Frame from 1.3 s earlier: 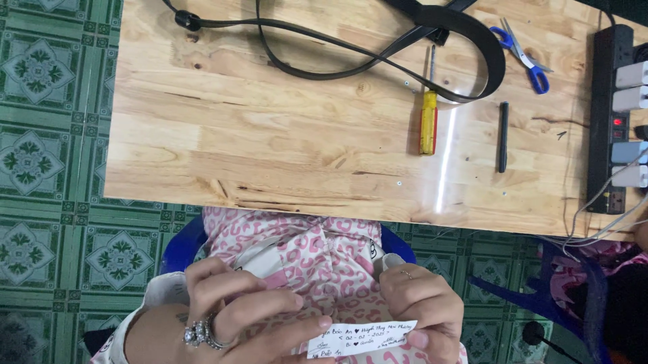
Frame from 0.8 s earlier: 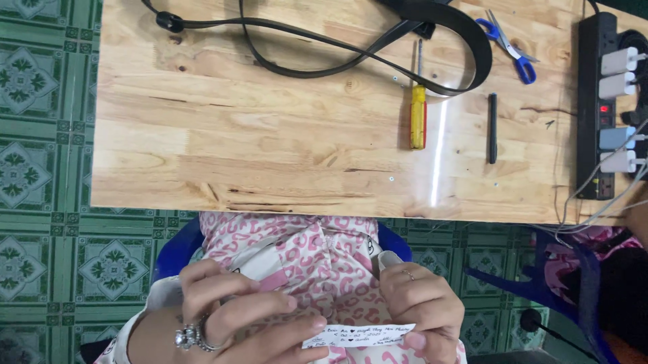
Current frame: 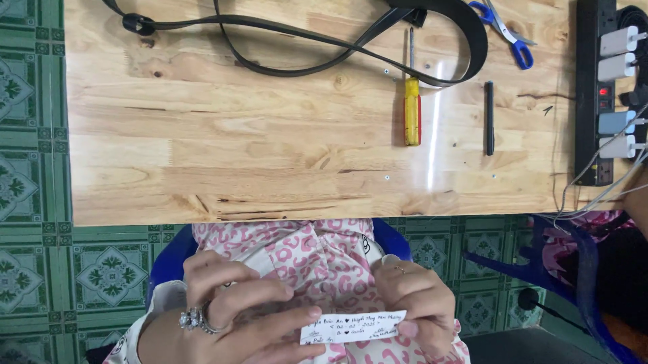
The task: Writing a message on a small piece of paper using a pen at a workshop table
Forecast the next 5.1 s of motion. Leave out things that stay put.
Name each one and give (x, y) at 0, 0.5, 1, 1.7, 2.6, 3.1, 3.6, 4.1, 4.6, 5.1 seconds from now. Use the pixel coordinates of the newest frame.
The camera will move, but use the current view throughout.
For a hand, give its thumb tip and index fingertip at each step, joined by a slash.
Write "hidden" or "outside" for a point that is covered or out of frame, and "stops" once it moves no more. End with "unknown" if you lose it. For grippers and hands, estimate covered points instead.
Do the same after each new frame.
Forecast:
small white handwritten paper note: (353, 328) (350, 340) (355, 353) (345, 346) (353, 355) (351, 353) (357, 352) (350, 353) (354, 346) (349, 347)
left hand: (324, 345)/(312, 307) outside/(309, 324) (292, 328)/(305, 333) outside/(305, 321) (293, 350)/(318, 337) (293, 351)/(315, 337) (285, 357)/(309, 340) outside/(314, 333) (294, 344)/(318, 329) (299, 336)/(314, 328)
right hand: (402, 325)/(394, 325) (399, 338)/(394, 333) (403, 351)/(397, 343) (398, 345)/(396, 344) (400, 355)/(402, 353) (401, 355)/(402, 353) (399, 351)/(402, 348) (400, 347)/(401, 344) (399, 342)/(398, 343) (400, 349)/(400, 347)

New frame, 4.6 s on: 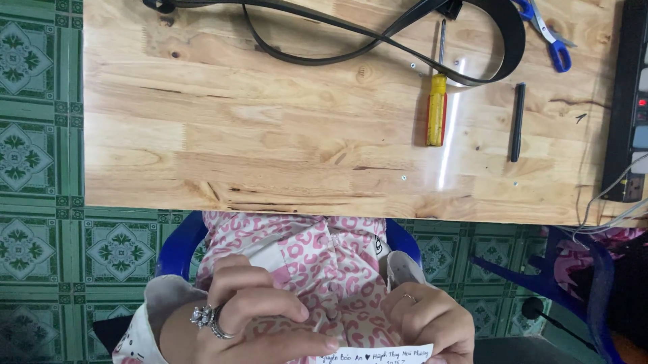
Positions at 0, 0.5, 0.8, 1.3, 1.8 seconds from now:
left hand: (315, 352)/(339, 337) (318, 343)/(334, 335) outside/(333, 349) (305, 353)/(333, 334) (308, 345)/(334, 326)
right hand: (422, 356)/(417, 354) (423, 363)/(418, 358) outside/(422, 362) (434, 360)/(423, 351) (429, 355)/(423, 346)

